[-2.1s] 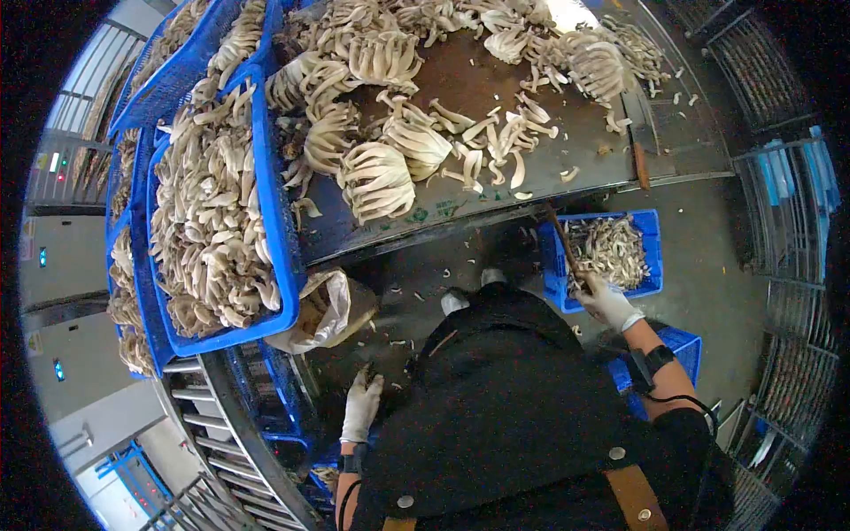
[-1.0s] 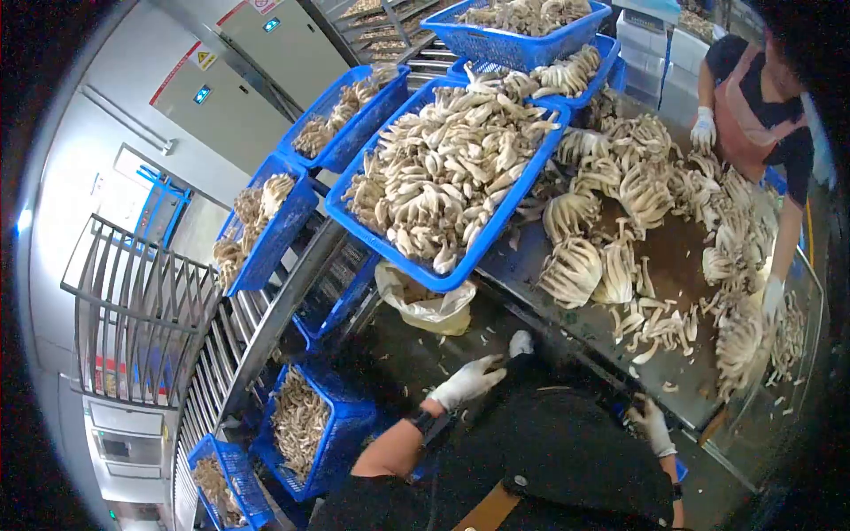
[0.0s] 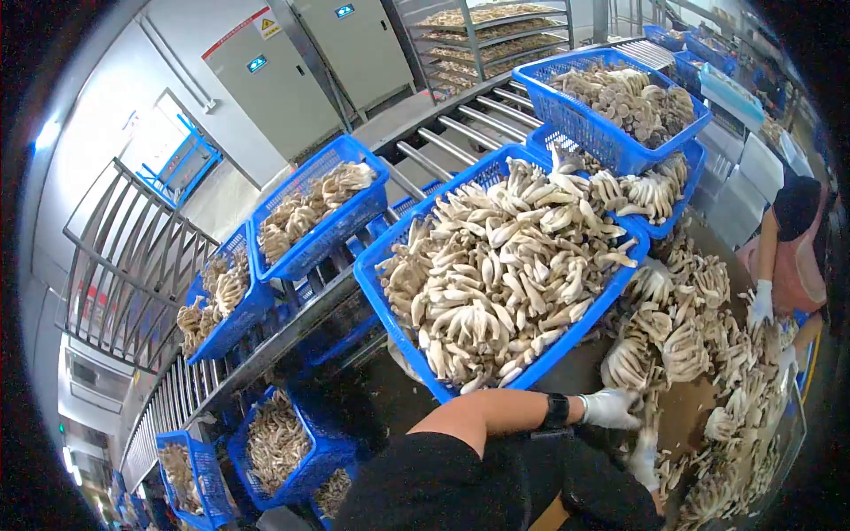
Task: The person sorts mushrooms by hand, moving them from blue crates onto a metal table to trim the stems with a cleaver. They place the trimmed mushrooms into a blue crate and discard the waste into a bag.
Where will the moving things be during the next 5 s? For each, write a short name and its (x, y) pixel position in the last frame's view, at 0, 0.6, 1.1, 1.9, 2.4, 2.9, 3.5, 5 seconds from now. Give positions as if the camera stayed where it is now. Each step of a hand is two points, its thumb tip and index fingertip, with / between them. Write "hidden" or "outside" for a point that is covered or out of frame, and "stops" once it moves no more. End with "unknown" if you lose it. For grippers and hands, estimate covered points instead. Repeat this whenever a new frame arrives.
fan-shaped mushroom cluster: (603, 424) (615, 431) (613, 426) (668, 427) (661, 407) (668, 410) hidden hidden
left hand: (637, 425)/(633, 401) (592, 408)/(586, 394) (600, 419)/(595, 409) (658, 450)/(664, 436) (673, 432)/(675, 428) (660, 431)/(665, 430) (661, 376)/(663, 347) (342, 374)/(337, 360)
right hand: (620, 446)/(638, 416) (653, 445)/(666, 427) (625, 451)/(653, 420) (673, 447)/(680, 438) (687, 432)/(687, 431) (689, 423)/(694, 412) (688, 424)/(711, 400) (619, 460)/(621, 439)

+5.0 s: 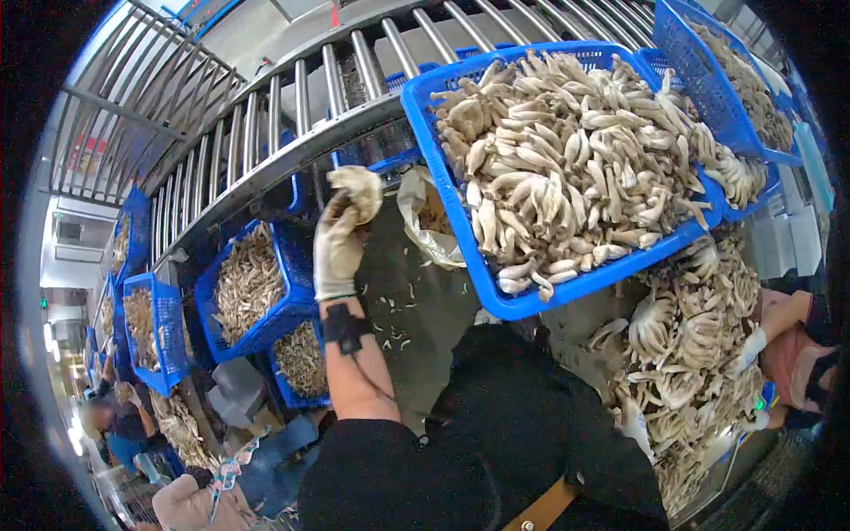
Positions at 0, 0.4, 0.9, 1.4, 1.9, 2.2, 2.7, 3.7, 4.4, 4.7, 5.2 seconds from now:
wooden-handled steel cleaver: (609, 517) (609, 517) (609, 517) (609, 517) (622, 518) outside (646, 524) outside (628, 518) (613, 520) (627, 523)
large round mushroom cluster: (656, 490) (656, 490) (656, 490) (656, 490) (650, 499) (643, 486) (636, 473) (635, 475) (638, 462) (632, 459) (640, 462)
left hand: (357, 213)/(355, 194) (479, 316)/(479, 316) (578, 390)/(579, 381) (658, 483)/(645, 491) (669, 522)/(677, 515) (655, 511)/(670, 504) (646, 499)/(669, 492) (657, 508)/(665, 503) (666, 490)/(670, 476) (664, 482)/(668, 470) (670, 485)/(674, 474)
right hand: (611, 413)/(620, 393) (584, 449)/(586, 439) (631, 463)/(641, 454) (632, 501)/(643, 493) (587, 523)/(598, 528) outside outside outside (605, 527)/(611, 526) outside/(592, 529) outside/(615, 527)

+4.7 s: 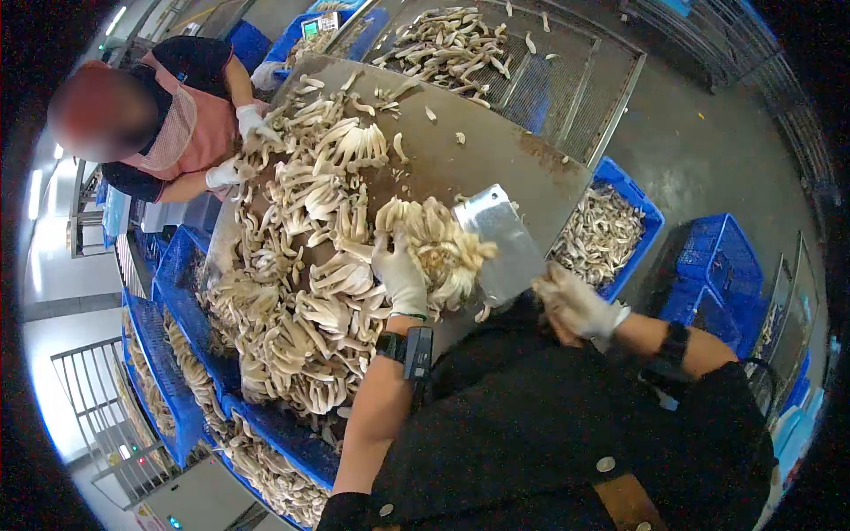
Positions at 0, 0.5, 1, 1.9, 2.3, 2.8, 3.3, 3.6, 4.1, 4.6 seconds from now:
wooden-handled steel cleaver: (502, 250) (484, 246) (452, 234) (482, 214) (468, 256) (451, 227) (467, 226) (466, 244) (458, 253) (453, 232)
large round mushroom cluster: (433, 247) (425, 246) (413, 240) (416, 242) (423, 256) (425, 247) (446, 229) (452, 222) (450, 212) (448, 202)
left hand: (400, 229)/(389, 228) (388, 230)/(379, 229) (380, 244)/(388, 245) (391, 256)/(364, 254) (414, 272)/(397, 268) (423, 269)/(401, 252) (435, 289)/(420, 272) (380, 294)/(368, 291) (431, 218)/(409, 199) (431, 191)/(411, 183)
right hand: (530, 284)/(532, 280) (506, 286)/(497, 276) (465, 276)/(464, 265) (542, 280)/(530, 262) (509, 297)/(513, 273) (499, 273)/(510, 257) (530, 251)/(528, 234) (541, 231)/(533, 221) (513, 227)/(505, 222) (503, 227)/(487, 217)

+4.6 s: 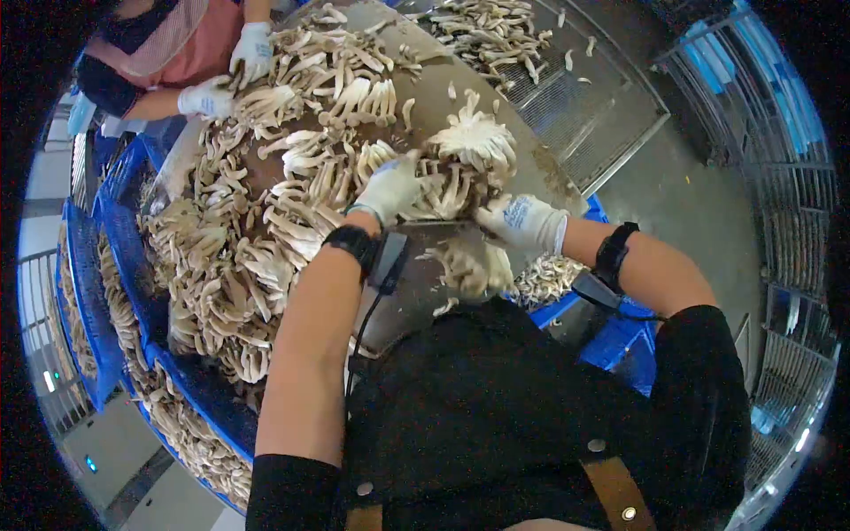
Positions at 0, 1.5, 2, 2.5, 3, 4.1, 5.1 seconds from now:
wooden-handled steel cleaver: (441, 223) (502, 217) stops
large round mushroom cluster: (445, 190) (426, 199) stops
cut mushroom root end: (471, 265) (417, 295) (313, 413) (348, 491) hidden hidden hidden
left hand: (438, 175)/(415, 158) (400, 323)/(384, 306) (319, 432)/(300, 420) (349, 493)/(342, 490) (341, 463)/(346, 456) (310, 340)/(309, 328) (326, 443)/(334, 435)
right hand: (498, 235)/(485, 221) (441, 310)/(424, 263) (331, 397)/(313, 377) (315, 411)/(320, 410) (316, 414)/(319, 403) (446, 264)/(448, 244) (462, 272)/(443, 264)

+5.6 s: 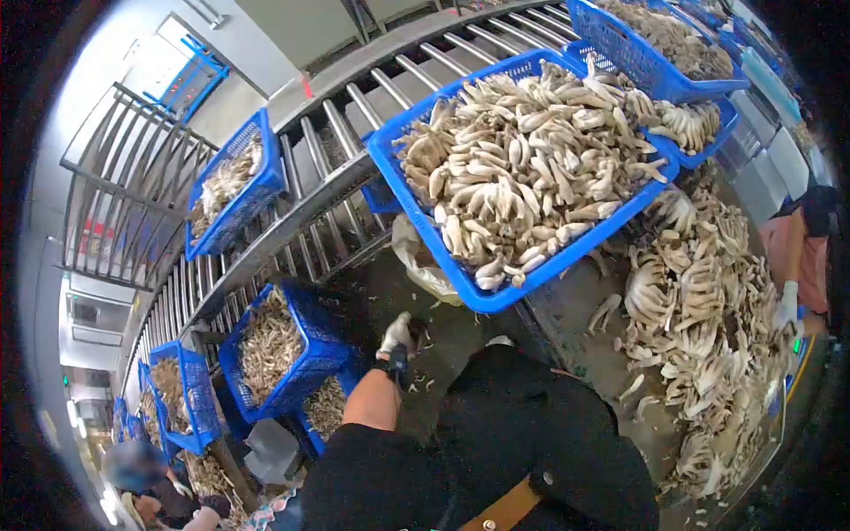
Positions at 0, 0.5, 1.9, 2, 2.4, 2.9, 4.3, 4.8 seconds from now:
long-stemmed mushroom cluster: (651, 292) (651, 292) (651, 292) (651, 292) (651, 292) (673, 342) (700, 355) (687, 360)
left hand: (411, 313)/(425, 318) (425, 280)/(428, 278) (590, 358)/(579, 354) (616, 360)/(607, 365) (646, 303)/(637, 292) (685, 333)/(671, 323) (690, 388)/(711, 353) (703, 367)/(703, 355)
right hand: (590, 386)/(596, 370) (567, 370)/(572, 354) (726, 501)/(737, 491) (673, 455)/(678, 446) (659, 379)/(657, 372) (675, 362)/(668, 348) (701, 369)/(695, 354) (685, 379)/(696, 371)

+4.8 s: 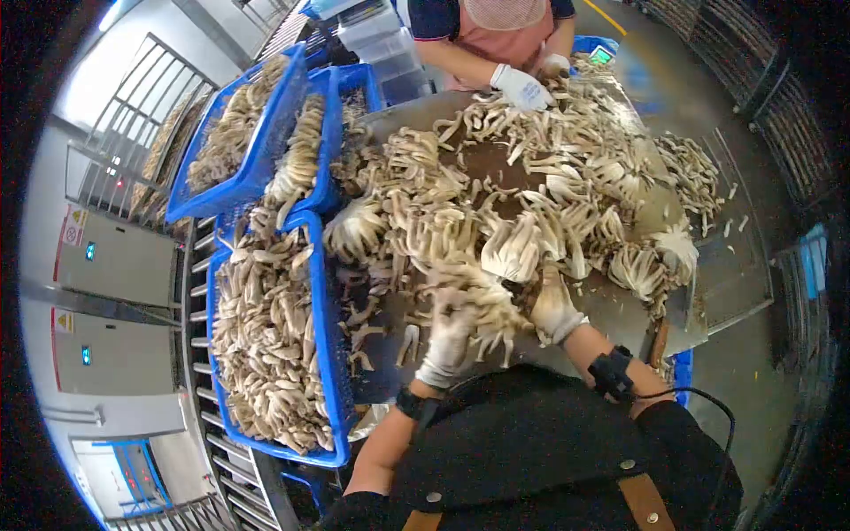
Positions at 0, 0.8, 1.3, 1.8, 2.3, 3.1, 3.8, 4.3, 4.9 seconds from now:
blue crate of mushroom clusters: hidden hidden (179, 265) (179, 265) (179, 265) (179, 265) (179, 265) (211, 481) (238, 527)
long-stemmed mushroom cluster: (485, 295) (489, 319) (521, 297) hidden hidden hidden hidden hidden hidden
left hand: (474, 307)/(474, 289) (485, 341)/(483, 329) (442, 329)/(454, 327) (474, 334)/(475, 320) (471, 325)/(473, 310) (470, 316)/(441, 284) (228, 469)/(227, 463) (222, 467)/(220, 476) outside
right hand: (518, 289)/(521, 266) (492, 332)/(488, 306) (556, 300)/(542, 286) (499, 330)/(505, 300) (489, 319)/(484, 309) (478, 290)/(463, 281) (470, 262)/(483, 235) (330, 358)/(331, 324) (213, 469)/(198, 464)

